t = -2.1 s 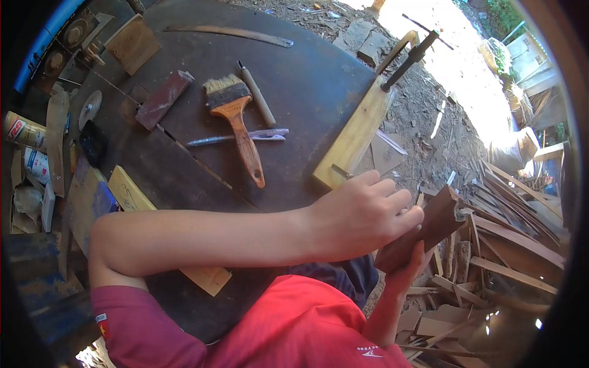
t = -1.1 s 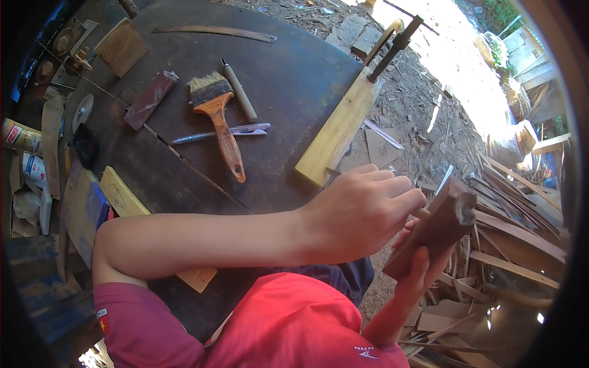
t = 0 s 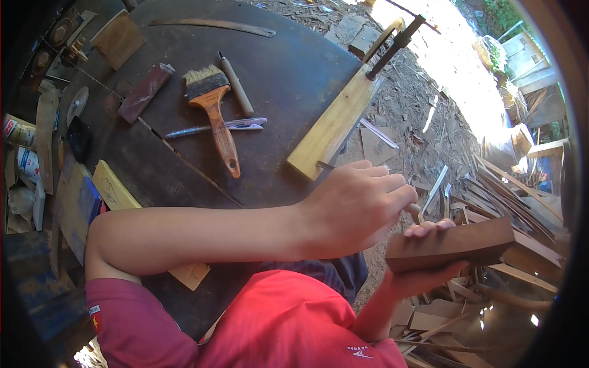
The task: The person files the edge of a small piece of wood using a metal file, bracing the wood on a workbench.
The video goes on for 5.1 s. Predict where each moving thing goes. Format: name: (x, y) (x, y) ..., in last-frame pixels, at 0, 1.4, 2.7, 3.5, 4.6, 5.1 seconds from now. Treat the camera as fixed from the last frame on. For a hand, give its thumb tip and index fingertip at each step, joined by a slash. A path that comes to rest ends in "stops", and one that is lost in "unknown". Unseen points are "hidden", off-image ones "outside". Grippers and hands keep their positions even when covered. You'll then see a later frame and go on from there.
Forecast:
dark brown wooden block: (450, 245) (428, 232) (427, 229) (424, 220) (434, 232) (423, 232)
wooden-handled carving chisel: (333, 168) (322, 160) (315, 154) (332, 165) (318, 154) (318, 155)
left hand: (397, 210)/(406, 203) (395, 195)/(418, 171) (390, 185)/(407, 160) (387, 213)/(384, 207) (393, 192)/(378, 187) (382, 200)/(372, 191)
right hand: (458, 268)/(438, 215) (451, 259)/(432, 211) (446, 253)/(427, 203) (444, 234)/(417, 202) (450, 262)/(431, 207) (430, 265)/(410, 193)

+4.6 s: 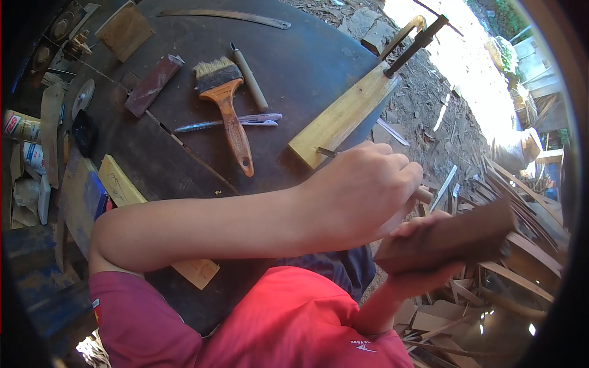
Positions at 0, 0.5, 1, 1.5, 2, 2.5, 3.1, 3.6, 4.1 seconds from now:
dark brown wooden block: (446, 238) (436, 239) (419, 216) (445, 224) (440, 217) (421, 216) (406, 219) (398, 222) (391, 212)
wooden-handled carving chisel: (335, 155) (335, 155) (329, 148) (329, 146) (323, 143) (257, 104) (258, 103) (271, 114) (294, 110)
long yellow wooden plank: (342, 117) (342, 117) (342, 117) (342, 117) (342, 117) (365, 94) (366, 97) (373, 103) (354, 122)
left hand: (410, 197)/(395, 192) (398, 204)/(388, 195) (396, 195)/(386, 187) (392, 191)/(383, 182) (392, 185)/(378, 180) (364, 133)/(316, 115) (357, 159)/(311, 118) (362, 161)/(334, 136) (365, 154)/(330, 135)
right hand: (460, 271)/(445, 213) (441, 272)/(425, 198) (435, 247)/(427, 200) (463, 244)/(438, 199) (463, 233)/(429, 201) (443, 230)/(413, 200) (422, 228)/(406, 199) (417, 231)/(393, 205) (409, 219)/(394, 194)

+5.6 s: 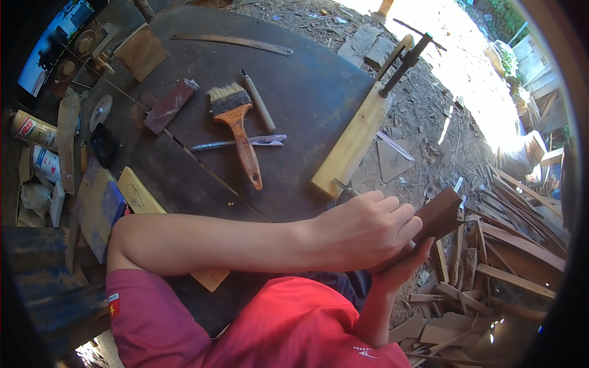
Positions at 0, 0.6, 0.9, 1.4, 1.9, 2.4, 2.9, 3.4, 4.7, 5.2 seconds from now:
dark brown wooden block: (431, 223) (440, 227) (475, 240) (463, 247) (427, 231) (446, 233) (455, 233) (416, 228) (412, 241) (407, 241)
wooden-handled carving chisel: (352, 191) (347, 186) (348, 185) (345, 184) (339, 179) (340, 179) (334, 175) (309, 109) (295, 134) (295, 134)
wooden-handled carving chisel: (259, 101) (259, 101) (259, 101) (259, 101) (259, 101) (259, 101) (259, 101) (259, 101) (259, 101) (265, 116)
left hand: (400, 241)/(398, 232) (402, 235)/(398, 224) (409, 229)/(402, 219) (412, 216)/(402, 209) (411, 209)/(401, 200) (392, 207)/(395, 198) (393, 206)/(394, 195) (380, 152)/(366, 135) (242, 108)/(252, 88) (249, 109)/(264, 98)
right hand: (430, 242)/(406, 214) (452, 239)/(433, 210) (488, 257)/(473, 217) (477, 265)/(469, 224) (448, 254)/(443, 211) (464, 242)/(444, 212) (475, 244)/(450, 214) (433, 235)/(419, 210) (425, 248)/(424, 220) (415, 249)/(417, 221)

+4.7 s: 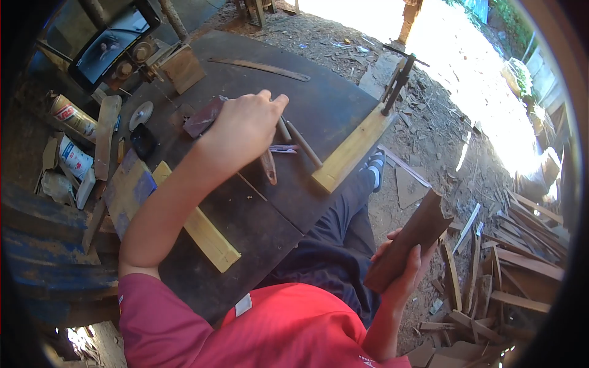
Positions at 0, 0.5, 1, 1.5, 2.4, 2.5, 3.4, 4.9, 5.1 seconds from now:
dark brown wooden block: (409, 241) (404, 241) (403, 239) (401, 240) (406, 241) (408, 240) (425, 237) (406, 244) (419, 252)
wooden-handled carving chisel: (283, 129) (284, 130) (345, 181) (309, 175) (351, 194) (350, 194) (347, 185) stops
left hand: (266, 121)/(274, 106) (271, 122)/(283, 114) (339, 226)/(352, 217) (321, 216)/(325, 210) (375, 242)/(376, 234) (380, 238)/(386, 229) (389, 221)/(387, 213) (386, 213)/(389, 207) (388, 213)/(391, 209)
right hand: (420, 245)/(422, 224) (410, 246)/(415, 224) (407, 243)/(413, 222) (406, 243)/(412, 221) (410, 244)/(414, 227) (411, 243)/(414, 226) (429, 252)/(445, 222) (404, 265)/(435, 231) (411, 265)/(436, 229)

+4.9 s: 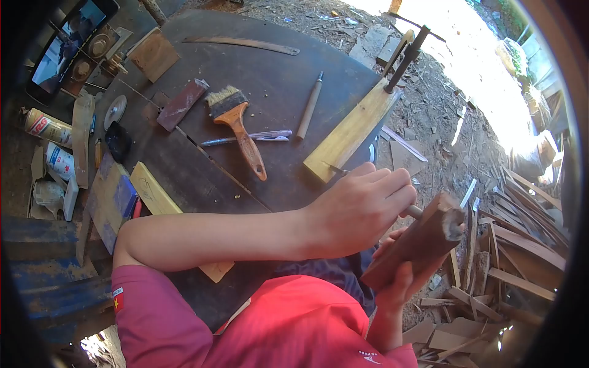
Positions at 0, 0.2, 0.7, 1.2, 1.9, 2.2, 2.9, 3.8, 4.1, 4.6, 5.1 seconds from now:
dark brown wooden block: (417, 243) (431, 252) (433, 246) (469, 266) (445, 254) (453, 253) (449, 245) (420, 224) (393, 213) (384, 212) (402, 216)
wooden-handled carving chisel: (348, 173) (345, 173) (346, 174) (343, 170) (338, 167) (335, 165) (329, 159) (325, 152) (323, 149) (310, 137) (300, 132)
left hand: (396, 211)/(401, 206) (399, 212)/(403, 208) (392, 217)/(395, 215) (397, 210)/(404, 207) (395, 205)/(397, 201) (393, 203)/(397, 199) (387, 195)/(392, 194) (387, 189)/(385, 177) (378, 184)/(380, 171) (366, 176)/(368, 168) (362, 170)/(358, 150)
right hand: (417, 272)/(445, 226) (424, 270)/(447, 224) (441, 267)/(460, 235) (476, 293)/(473, 237) (438, 274)/(457, 225) (455, 279)/(456, 220) (443, 270)/(452, 214) (430, 243)/(444, 205) (398, 236)/(424, 192) (383, 231)/(408, 194) (411, 224)/(434, 198)

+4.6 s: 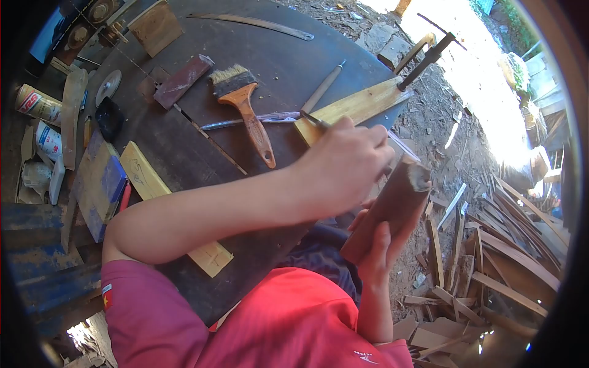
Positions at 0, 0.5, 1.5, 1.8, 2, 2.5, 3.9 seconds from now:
dark brown wooden block: (390, 210) (407, 215) (387, 225) (384, 229) (381, 226) (381, 225) (407, 188)
wooden-handled carving chisel: (323, 126) (314, 121) (295, 117) (287, 117) (284, 125) (290, 127) (371, 188)
long yellow wooden plank: (356, 108) (356, 108) (402, 130) (392, 130) (386, 130) (380, 130) (380, 130)
left hand: (378, 172)/(380, 165) (374, 166)/(374, 145) (386, 173)/(342, 152) (382, 178)/(331, 156) (376, 184)/(326, 162) (370, 182)/(330, 167) (407, 239)/(413, 227)
right hand: (390, 230)/(413, 194) (418, 225)/(438, 200) (382, 230)/(424, 203) (385, 234)/(421, 201) (384, 232)/(418, 200) (387, 229)/(418, 199) (386, 234)/(417, 211)

